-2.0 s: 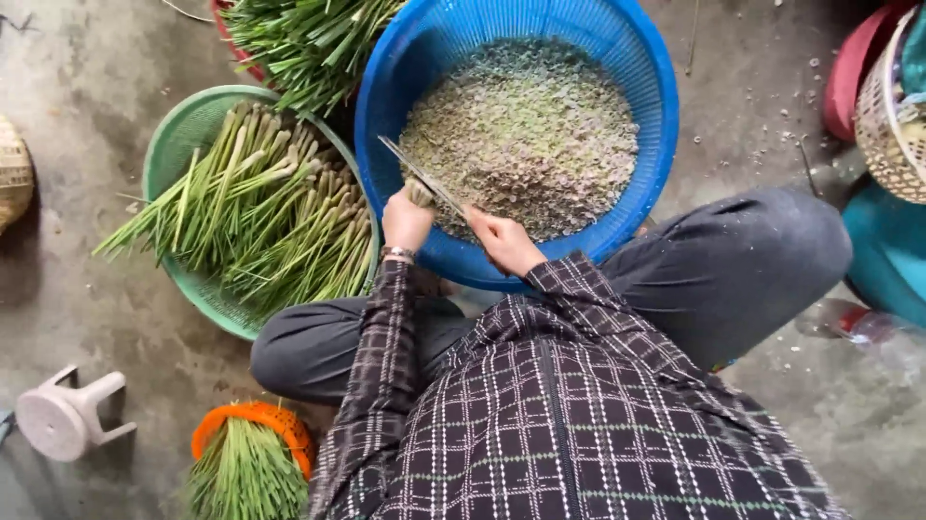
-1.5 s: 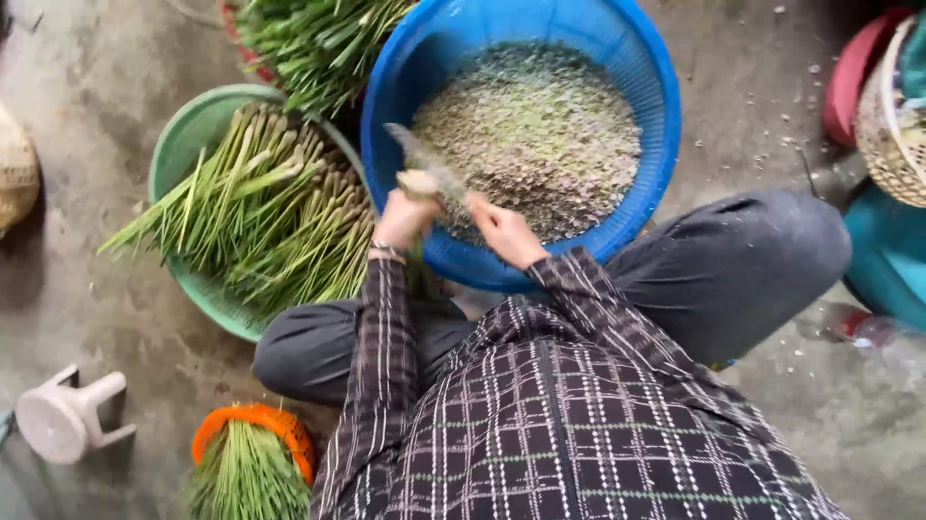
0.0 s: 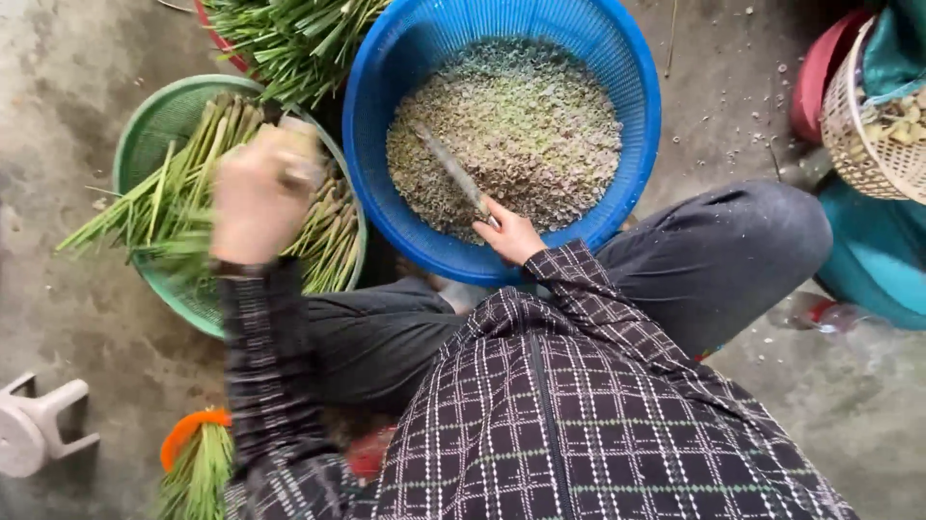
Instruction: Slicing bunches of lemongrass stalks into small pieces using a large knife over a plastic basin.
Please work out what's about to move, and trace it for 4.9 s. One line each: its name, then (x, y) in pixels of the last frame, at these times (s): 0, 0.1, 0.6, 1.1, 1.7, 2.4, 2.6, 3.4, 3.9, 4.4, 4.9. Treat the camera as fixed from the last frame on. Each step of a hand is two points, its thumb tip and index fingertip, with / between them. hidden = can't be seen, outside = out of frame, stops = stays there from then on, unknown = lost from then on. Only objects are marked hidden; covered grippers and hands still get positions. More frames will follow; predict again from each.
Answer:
large knife with orange-red handle: (463, 181) (456, 204) (506, 185) (509, 180) (544, 153) (564, 148) (564, 148) (564, 148) (564, 148) (543, 153) (470, 188)
bunch of lemongrass stalks: (260, 188) (211, 170) (254, 162) (266, 158) (290, 153) (298, 140) (299, 168) (444, 261) (445, 256) (374, 222) (400, 227)
left hand: (310, 159)/(308, 153) (255, 129)/(258, 133) (311, 121)/(297, 122) (319, 112)/(301, 124) (339, 111)/(320, 126) (357, 101)/(346, 109) (374, 132)/(359, 130) (502, 240)/(486, 220) (496, 266)/(493, 261) (438, 199)/(420, 174) (445, 195)/(436, 177)
right hand: (473, 228)/(480, 202) (485, 237)/(482, 207) (545, 205)/(546, 191) (544, 201)/(546, 179) (594, 166)/(597, 133) (649, 256)/(648, 261) (546, 265)/(568, 275) (486, 206)/(491, 195) (491, 229)/(489, 217) (555, 167)/(543, 124) (489, 216)/(484, 196)

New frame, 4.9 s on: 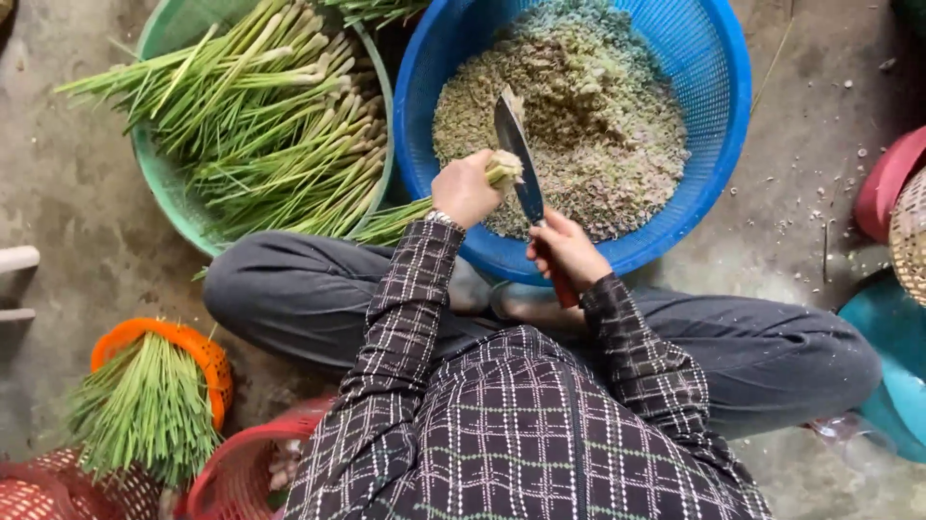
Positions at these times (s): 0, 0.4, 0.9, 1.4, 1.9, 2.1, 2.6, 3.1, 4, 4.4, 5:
large knife with orange-red handle: (530, 188) (512, 178) (514, 149) (510, 150) (507, 152) (517, 137) (512, 147) (494, 169) (504, 159) (516, 153) (502, 156)
bunch of lemongrass stalks: (441, 202) (433, 182) (460, 189) (457, 196) (448, 172) (466, 196) (438, 165) (437, 172) (427, 178) (428, 189) (442, 214)
left hand: (499, 186)/(495, 165) (466, 163)/(469, 147) (486, 190)/(482, 176) (484, 182)/(484, 173) (475, 175)/(474, 159) (494, 195)/(492, 186) (470, 165)/(472, 152) (461, 160)/(461, 157) (458, 172)/(452, 170) (459, 175)/(458, 165) (475, 204)/(474, 199)
right hand: (537, 223)/(537, 200) (532, 230)/(528, 201) (529, 208)/(524, 184) (526, 210)/(518, 193) (524, 213)/(519, 188) (530, 194)/(521, 174) (535, 211)/(525, 197) (522, 220)/(512, 200) (515, 219)/(502, 224) (522, 211)/(509, 208) (518, 204)/(505, 201)

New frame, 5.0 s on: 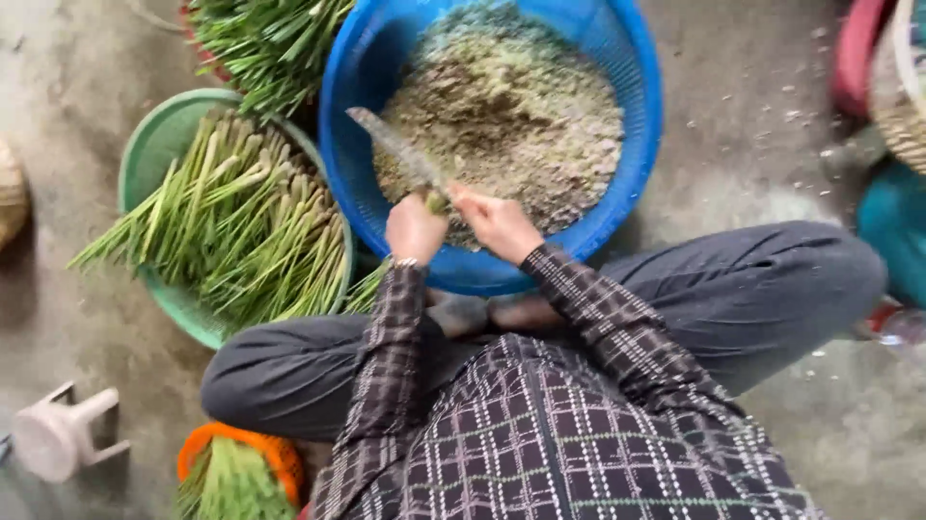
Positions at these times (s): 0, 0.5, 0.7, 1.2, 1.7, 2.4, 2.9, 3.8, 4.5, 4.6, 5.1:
large knife with orange-red handle: (422, 168) (420, 199) (434, 161) (442, 159) (421, 139) (441, 152) (430, 177) (427, 188) (466, 136) (484, 137) (441, 161)
bunch of lemongrass stalks: (411, 234) (377, 217) (390, 209) (421, 219) (406, 188) (396, 218) (374, 242) (373, 216) (409, 237) (427, 251) (435, 248)
left hand: (437, 214)/(437, 208) (401, 189)/(402, 192) (414, 193)/(416, 190) (447, 208)/(437, 198) (439, 173)/(436, 168) (426, 197)/(429, 183) (410, 208)/(410, 204) (405, 177)/(402, 174) (456, 197)/(452, 192) (472, 210)/(467, 199) (488, 271)/(479, 263)
right hand: (463, 203)/(455, 203) (470, 218)/(467, 228) (465, 210)/(462, 221) (469, 209)/(461, 208) (471, 188)/(461, 191) (475, 199)/(462, 197) (466, 216)/(457, 216) (479, 217)/(472, 221) (470, 185)/(481, 150) (462, 190)/(486, 144) (456, 225)/(464, 170)

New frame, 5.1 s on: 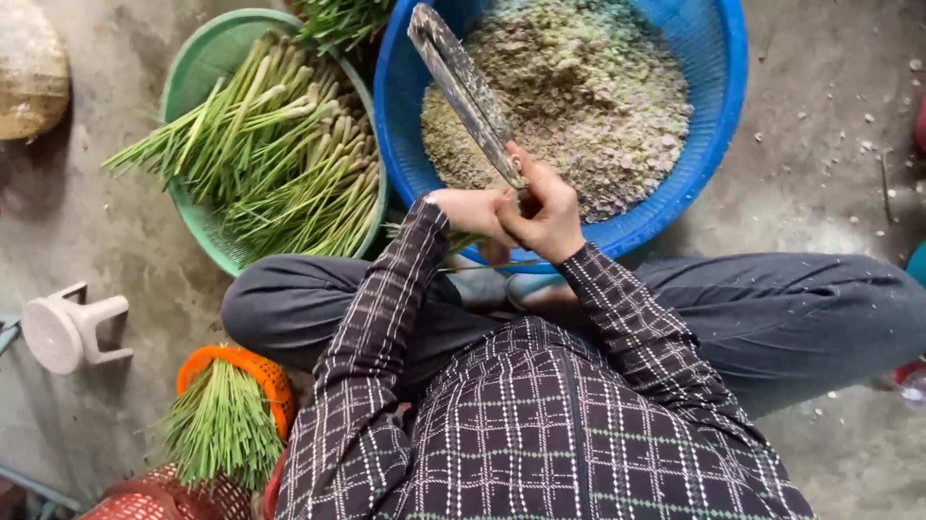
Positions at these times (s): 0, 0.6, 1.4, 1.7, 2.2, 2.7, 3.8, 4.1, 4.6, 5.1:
large knife with orange-red handle: (489, 133) (524, 124) (525, 145) (537, 137) (537, 130) (469, 154) (457, 161) (462, 125) (468, 149) (490, 144)
bunch of lemongrass stalks: (466, 222) (440, 168) (450, 181) (451, 178) (460, 187) (406, 184) (408, 165) (440, 190) (413, 216) (400, 200)
left hand: (515, 255)/(506, 246) (479, 169)/(477, 169) (486, 183)/(481, 194) (495, 180)/(488, 189) (496, 191)/(477, 199) (443, 166)/(433, 156) (450, 156)/(445, 150) (476, 184)/(470, 183) (449, 187)/(448, 181) (445, 165)/(449, 164)
right hand: (492, 202)/(512, 147) (519, 177)/(539, 141) (506, 186)/(520, 154) (515, 174)/(527, 150) (515, 175)/(535, 131) (500, 204)/(491, 186) (507, 198)/(500, 206) (502, 175)/(490, 175) (497, 189)/(486, 184) (514, 184)/(507, 186)

